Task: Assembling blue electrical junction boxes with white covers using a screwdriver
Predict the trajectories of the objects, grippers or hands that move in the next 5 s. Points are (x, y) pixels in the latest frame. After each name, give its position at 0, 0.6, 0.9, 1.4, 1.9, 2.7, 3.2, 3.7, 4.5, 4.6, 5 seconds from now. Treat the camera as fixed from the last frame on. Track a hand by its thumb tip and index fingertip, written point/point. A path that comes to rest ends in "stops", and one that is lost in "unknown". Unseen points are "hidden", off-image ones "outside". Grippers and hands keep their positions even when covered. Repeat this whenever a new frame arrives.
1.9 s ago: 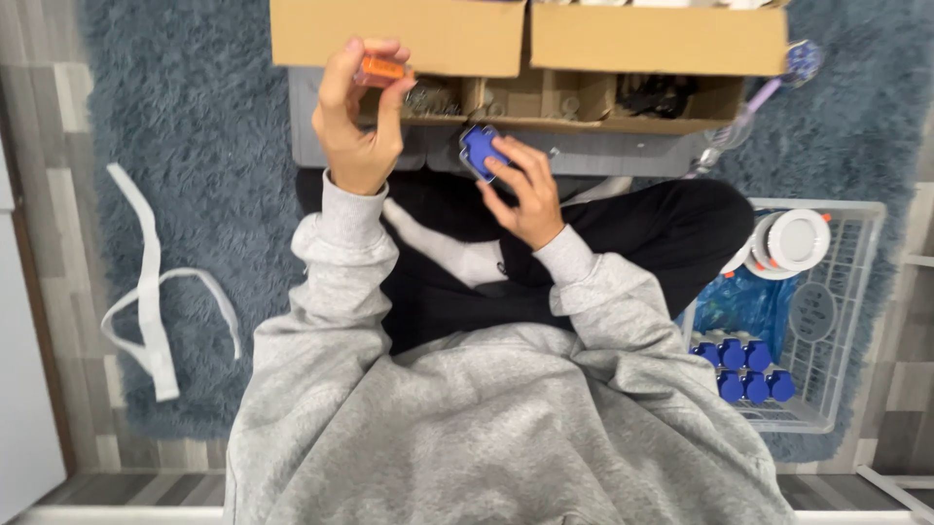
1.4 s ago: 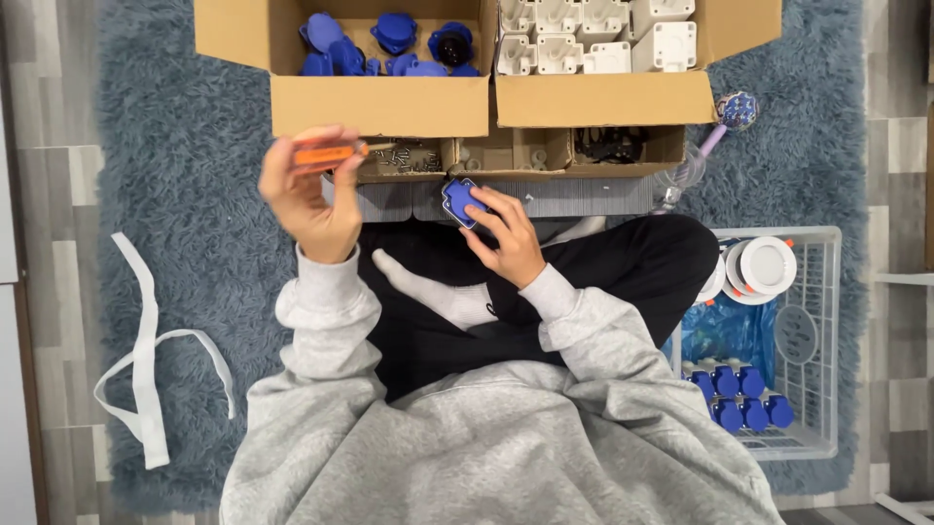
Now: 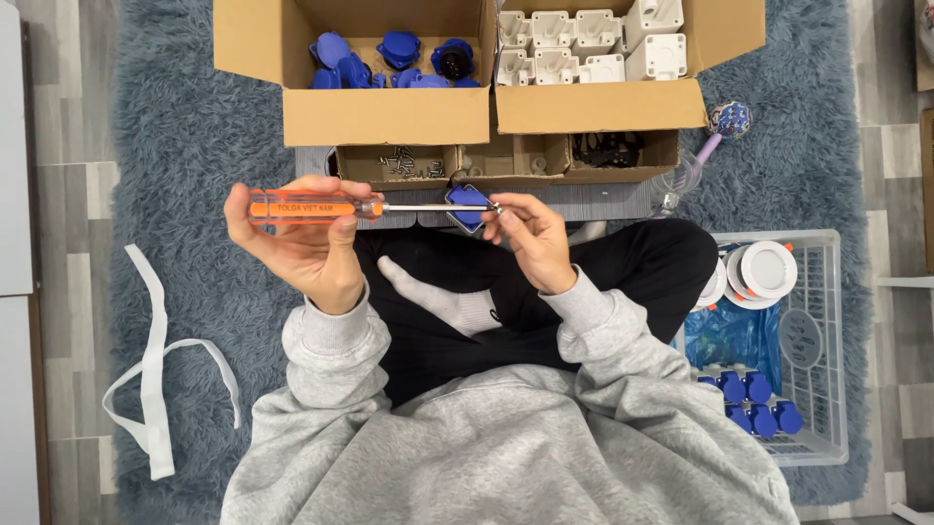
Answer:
orange-handled screwdriver: (358, 207) (362, 208) (359, 209) (288, 217) (281, 217) (314, 211) (322, 212) (313, 214) (382, 190) (391, 196) (447, 205)
small metal screw: (496, 209) (497, 208) (495, 207) (443, 185) (444, 180) (465, 188) (468, 197) (455, 201) hidden hidden hidden
left hand: (347, 208)/(231, 188) (354, 208)/(241, 186) (349, 207)/(235, 189) (275, 218)/(148, 227) (267, 218)/(139, 229) (299, 208)/(176, 212) (307, 209)/(187, 206) (299, 214)/(179, 209) (405, 203)/(340, 166) (418, 207)/(364, 168) (471, 209)/(460, 178)
right hand: (506, 213)/(494, 195) (504, 214)/(505, 201) (501, 209)/(505, 199) (435, 165)/(429, 156) (452, 179)/(452, 163) (476, 189)/(472, 178) (475, 198)/(476, 191) (477, 220)/(474, 188) (466, 221)/(464, 191) stops

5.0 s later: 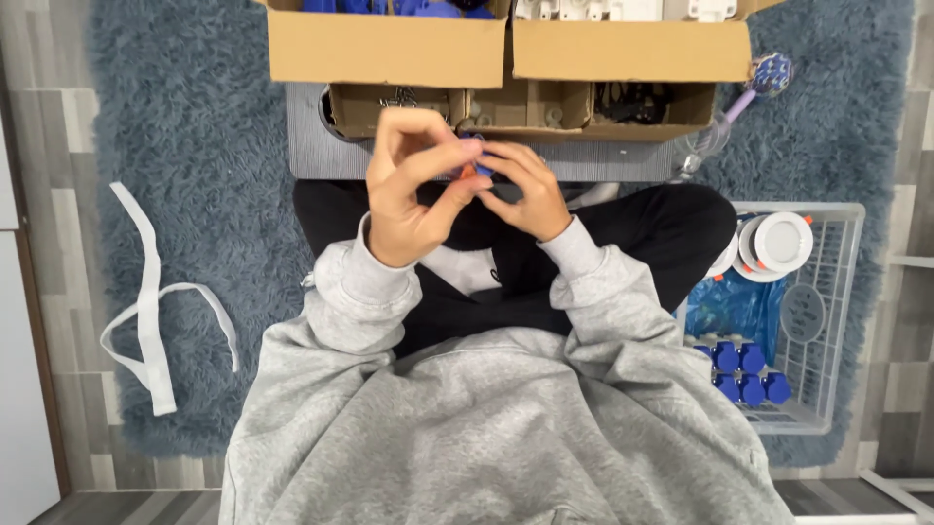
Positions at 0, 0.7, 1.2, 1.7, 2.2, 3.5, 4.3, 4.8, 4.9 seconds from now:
left hand: (489, 176)/(481, 140) (462, 181)/(493, 149) (478, 193)/(494, 147) (488, 194)/(491, 149) (494, 194)/(490, 147) (466, 176)/(492, 140) (493, 181)/(496, 141) (489, 180)/(497, 139) (477, 177)/(499, 140)

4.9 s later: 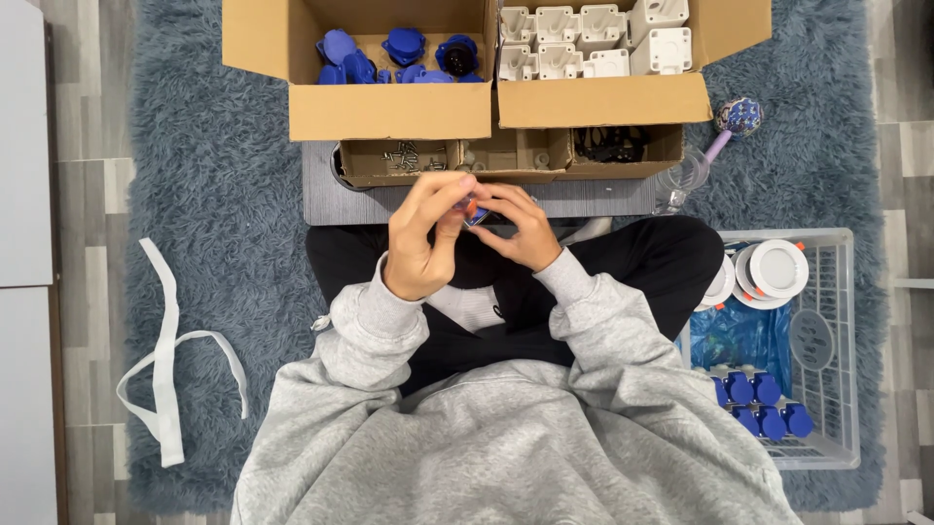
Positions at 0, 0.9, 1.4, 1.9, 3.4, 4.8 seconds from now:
left hand: (464, 211)/(480, 178) (482, 215)/(473, 176) (482, 214)/(466, 170) (477, 215)/(466, 173) (473, 222)/(468, 181) (466, 207)/(457, 165)

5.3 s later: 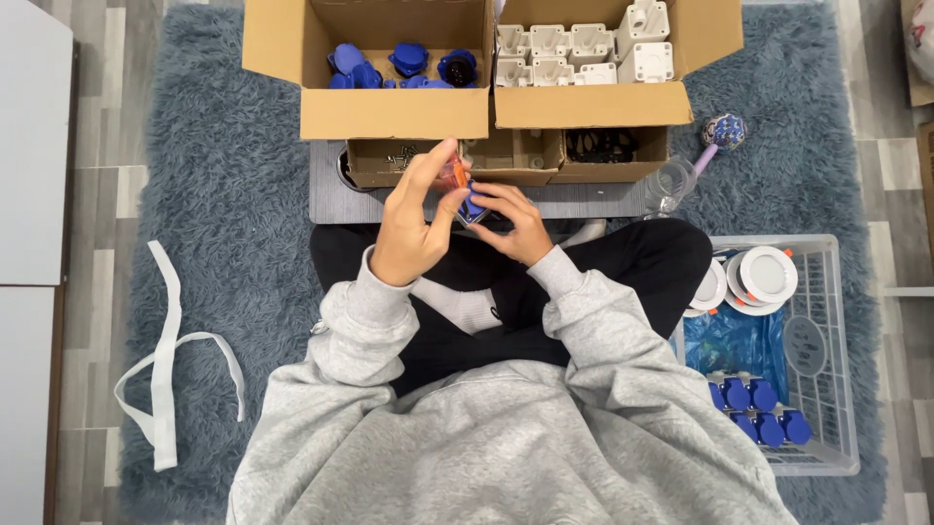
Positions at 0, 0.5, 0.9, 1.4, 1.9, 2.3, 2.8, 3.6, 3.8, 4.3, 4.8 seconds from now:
orange-handled screwdriver: (455, 174) (468, 258) (497, 363) (476, 364) (483, 384) stops
white junction box with blue lid: (471, 203) (469, 200) (471, 203) (514, 245) (492, 320) (489, 323) (494, 331) stops
left hand: (467, 188)/(456, 139) (478, 267)/(474, 216) (495, 365)/(516, 344) (508, 356)/(515, 342) (455, 305)/(479, 283) (483, 344)/(476, 294) (472, 328)/(489, 300) (483, 345)/(486, 293) (466, 320)/(491, 300) (483, 351)/(487, 300) (482, 342)/(485, 301)
right hand: (468, 223)/(469, 198) (469, 224)/(471, 196) (465, 223)/(476, 181) (509, 269)/(525, 214) (500, 346)/(492, 304) (504, 354)/(505, 289) (500, 357)/(499, 318) (504, 355)/(505, 305) (503, 361)/(500, 316) (509, 349)/(503, 301) (501, 358)/(502, 305)

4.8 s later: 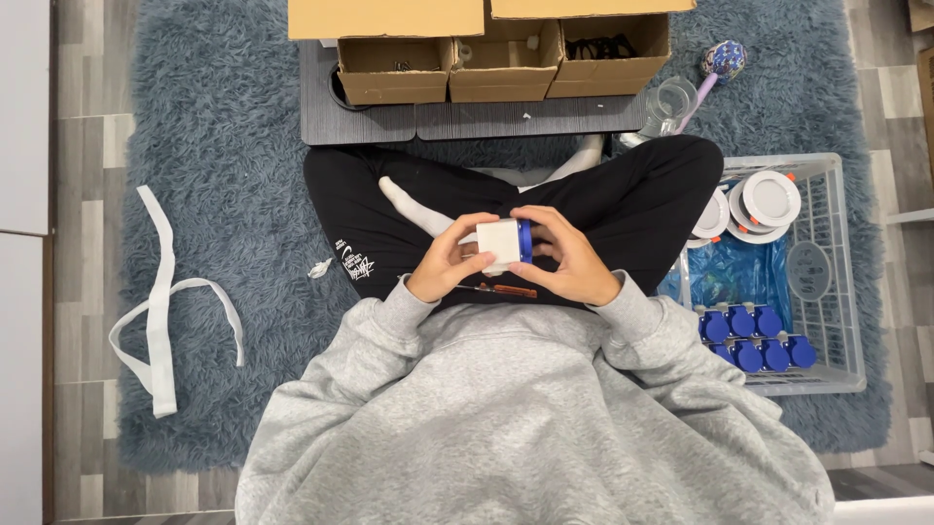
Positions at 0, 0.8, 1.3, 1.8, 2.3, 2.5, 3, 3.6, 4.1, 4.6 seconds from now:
left hand: (492, 255)/(495, 215) (498, 260)/(494, 217) (493, 250)/(489, 205) (497, 260)/(493, 213) (496, 258)/(490, 206) (504, 264)/(491, 206) (499, 260)/(492, 209) (504, 268)/(497, 218) (502, 265)/(498, 221) (493, 248)/(498, 237)
right hand: (512, 266)/(513, 212) (515, 257)/(513, 209) (509, 265)/(509, 213) (518, 241)/(510, 206) (508, 258)/(505, 208) (514, 247)/(509, 206) (516, 248)/(511, 209) (515, 253)/(511, 213) (510, 264)/(509, 216) (519, 275)/(519, 224)

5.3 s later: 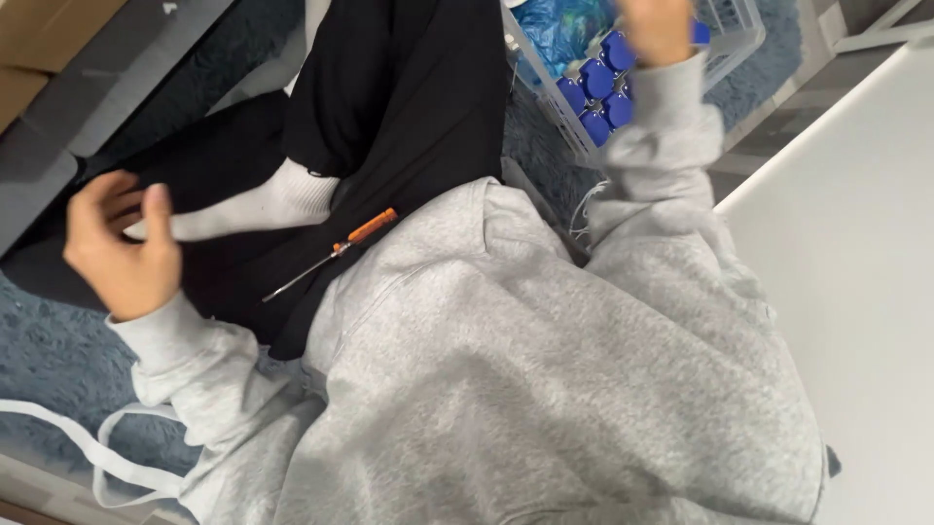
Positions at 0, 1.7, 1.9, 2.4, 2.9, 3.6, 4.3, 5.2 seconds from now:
blue socket cover with black insert: hidden hidden outside outside outside (199, 199) (191, 190) (175, 181)
black rubber gasket: hidden hidden hidden hidden hidden hidden outside (229, 123)

